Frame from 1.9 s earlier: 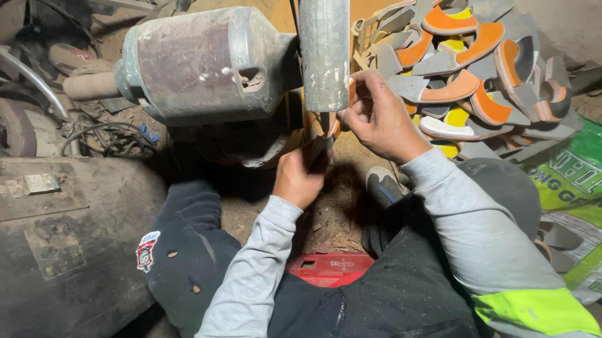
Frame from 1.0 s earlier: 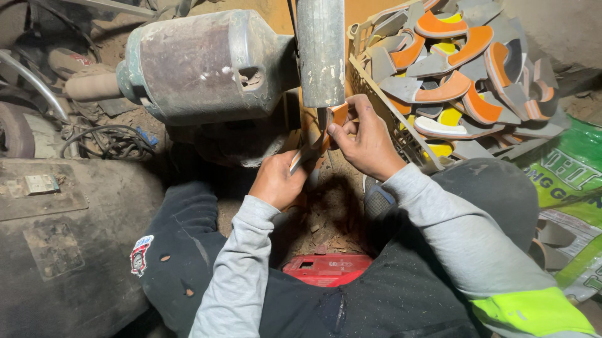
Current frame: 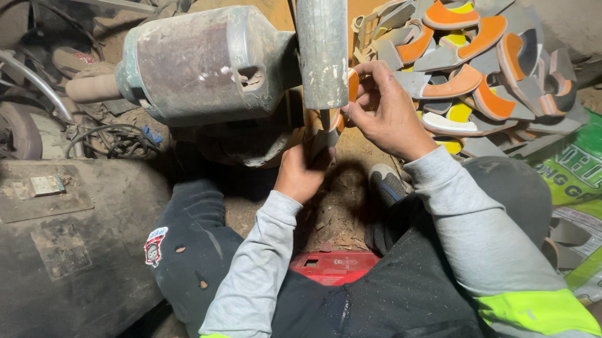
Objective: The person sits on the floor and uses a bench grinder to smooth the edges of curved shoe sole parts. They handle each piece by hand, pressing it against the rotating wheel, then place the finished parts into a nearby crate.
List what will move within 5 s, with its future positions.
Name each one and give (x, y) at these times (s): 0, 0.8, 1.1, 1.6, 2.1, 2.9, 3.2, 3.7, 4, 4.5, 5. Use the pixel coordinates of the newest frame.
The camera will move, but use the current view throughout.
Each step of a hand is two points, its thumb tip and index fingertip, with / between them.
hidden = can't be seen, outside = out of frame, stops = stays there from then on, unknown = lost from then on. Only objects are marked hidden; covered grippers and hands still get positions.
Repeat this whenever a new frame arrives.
curved orange and gray sole piece: (334, 126) (321, 142) (320, 151) (330, 146) (331, 131) (321, 140) (316, 153) (327, 136) (333, 130) (308, 157) (332, 139)
left hand: (331, 150)/(327, 139) (304, 163)/(310, 161) (303, 172)/(303, 170) (310, 169)/(312, 158) (306, 137)/(311, 128) (298, 141)/(300, 137) (291, 149)/(292, 144) (305, 147)/(301, 133) (314, 143)/(314, 132) (284, 161)/(279, 150) (302, 145)/(308, 133)
right hand: (345, 106)/(353, 75) (335, 125)/(350, 103) (335, 137)/(352, 116) (354, 126)/(354, 113) (354, 97)/(363, 103) (343, 111)/(347, 113) (340, 134)/(341, 135) (356, 118)/(356, 107) (355, 105)/(356, 93) (343, 155)/(338, 146) (358, 109)/(360, 116)

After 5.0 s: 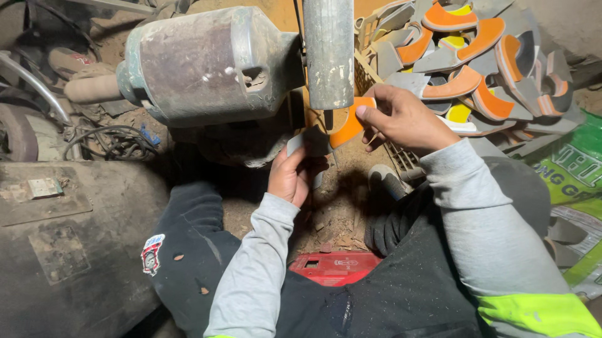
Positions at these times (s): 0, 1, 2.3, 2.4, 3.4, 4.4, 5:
curved orange and gray sole piece: (333, 140) (332, 132) (307, 154) (315, 148) (334, 132) (318, 148) (318, 148)
left hand: (303, 146)/(308, 134) (302, 140)/(309, 133) (277, 154)/(277, 141) (288, 150)/(288, 136) (306, 142)/(316, 137) (291, 150)/(302, 146) (298, 153)/(296, 138)
right hand: (359, 110)/(361, 117) (354, 100)/(352, 104) (340, 147)/(337, 146) (349, 134)/(353, 137) (358, 100)/(364, 107) (344, 125)/(350, 130) (351, 148)/(353, 139)

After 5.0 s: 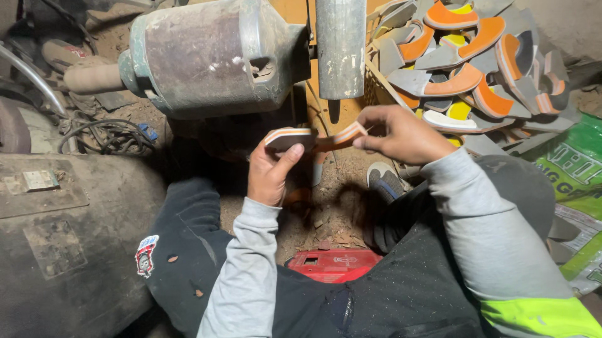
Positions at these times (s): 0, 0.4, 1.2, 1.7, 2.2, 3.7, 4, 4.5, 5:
curved orange and gray sole piece: (321, 144) (339, 128) (326, 136) (316, 149) (338, 133) (317, 141) (335, 135) (339, 128) (327, 137)
left hand: (301, 148)/(299, 133) (314, 139)/(327, 133) (301, 141)/(311, 138) (292, 150)/(297, 142) (311, 142)/(318, 128) (304, 160)/(301, 141) (308, 143)/(321, 135) (314, 137)/(335, 135) (304, 141)/(318, 140)
right hand: (354, 144)/(356, 135) (364, 97)/(369, 93) (352, 111)/(353, 107) (349, 147)/(354, 144) (371, 106)/(373, 98) (355, 139)/(354, 127) (367, 107)/(371, 115) (368, 90)/(373, 97) (356, 107)/(357, 107)

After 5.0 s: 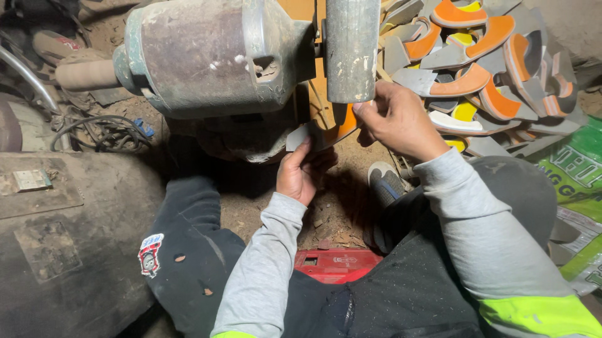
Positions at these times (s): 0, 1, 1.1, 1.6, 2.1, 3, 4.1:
curved orange and gray sole piece: (328, 137) (321, 143) (326, 139) (339, 127) (327, 138) (319, 146) (322, 152)
left hand: (304, 141)/(319, 139) (303, 146)/(305, 138) (304, 143)/(310, 142) (320, 138)/(335, 133) (306, 148)/(318, 143) (301, 146)/(300, 142) (301, 154)/(309, 149)
right hand: (360, 106)/(361, 107) (358, 140)/(360, 139) (363, 123)/(366, 128) (372, 86)/(376, 93) (356, 109)/(358, 112) (360, 145)/(364, 142) (352, 137)/(362, 136)

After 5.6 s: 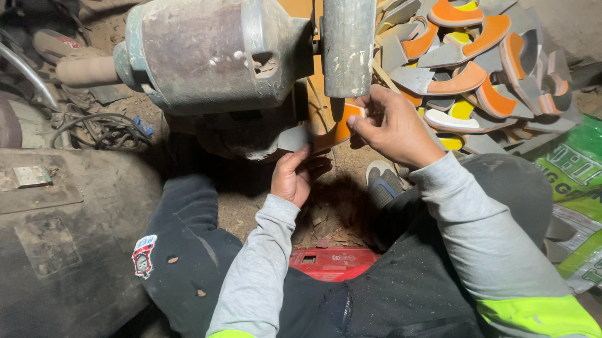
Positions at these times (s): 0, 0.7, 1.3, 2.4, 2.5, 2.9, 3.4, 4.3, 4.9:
curved orange and gray sole piece: (323, 142) (338, 133) (337, 127) (333, 129) (330, 132) (319, 144) (329, 146) (337, 129) (320, 142)
left hand: (303, 149)/(313, 145) (315, 149)/(318, 132) (314, 139)/(321, 128) (306, 135)/(316, 127) (304, 137)/(311, 127) (295, 146)/(306, 141) (319, 171)/(307, 158) (319, 141)/(323, 131) (299, 150)/(301, 139)
right hand: (350, 120)/(352, 110) (371, 113)/(372, 100) (367, 100)/(371, 88) (365, 104)/(372, 96) (359, 107)/(365, 99) (351, 129)/(355, 121) (372, 139)/(370, 122) (371, 100)/(371, 83) (352, 125)/(355, 112)

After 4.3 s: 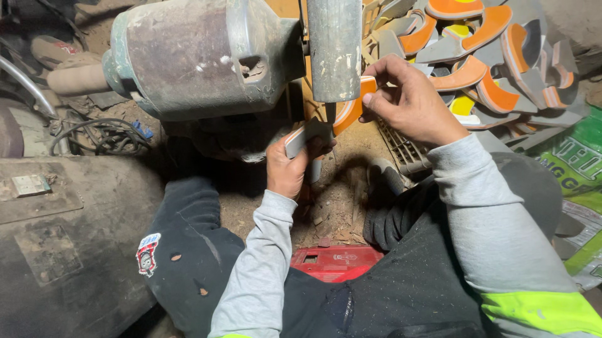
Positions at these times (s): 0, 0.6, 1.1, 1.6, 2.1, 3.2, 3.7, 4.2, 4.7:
curved orange and gray sole piece: (334, 129) (317, 142) (324, 137) (314, 144) (317, 143) (329, 141) (337, 128) (332, 128) (323, 137)
left hand: (316, 141)/(320, 130) (296, 150)/(298, 139) (301, 143)/(301, 129) (290, 145)/(296, 136) (296, 150)/(298, 139) (328, 177)/(319, 162) (331, 149)/(327, 135) (323, 145)/(324, 139) (306, 150)/(310, 143)
right hand: (367, 98)/(367, 80) (349, 123)/(351, 110) (360, 114)/(362, 103) (347, 124)/(351, 114) (351, 133)/(354, 122) (372, 126)/(369, 103) (354, 108)/(361, 76) (348, 104)/(356, 72) (339, 120)/(351, 95)

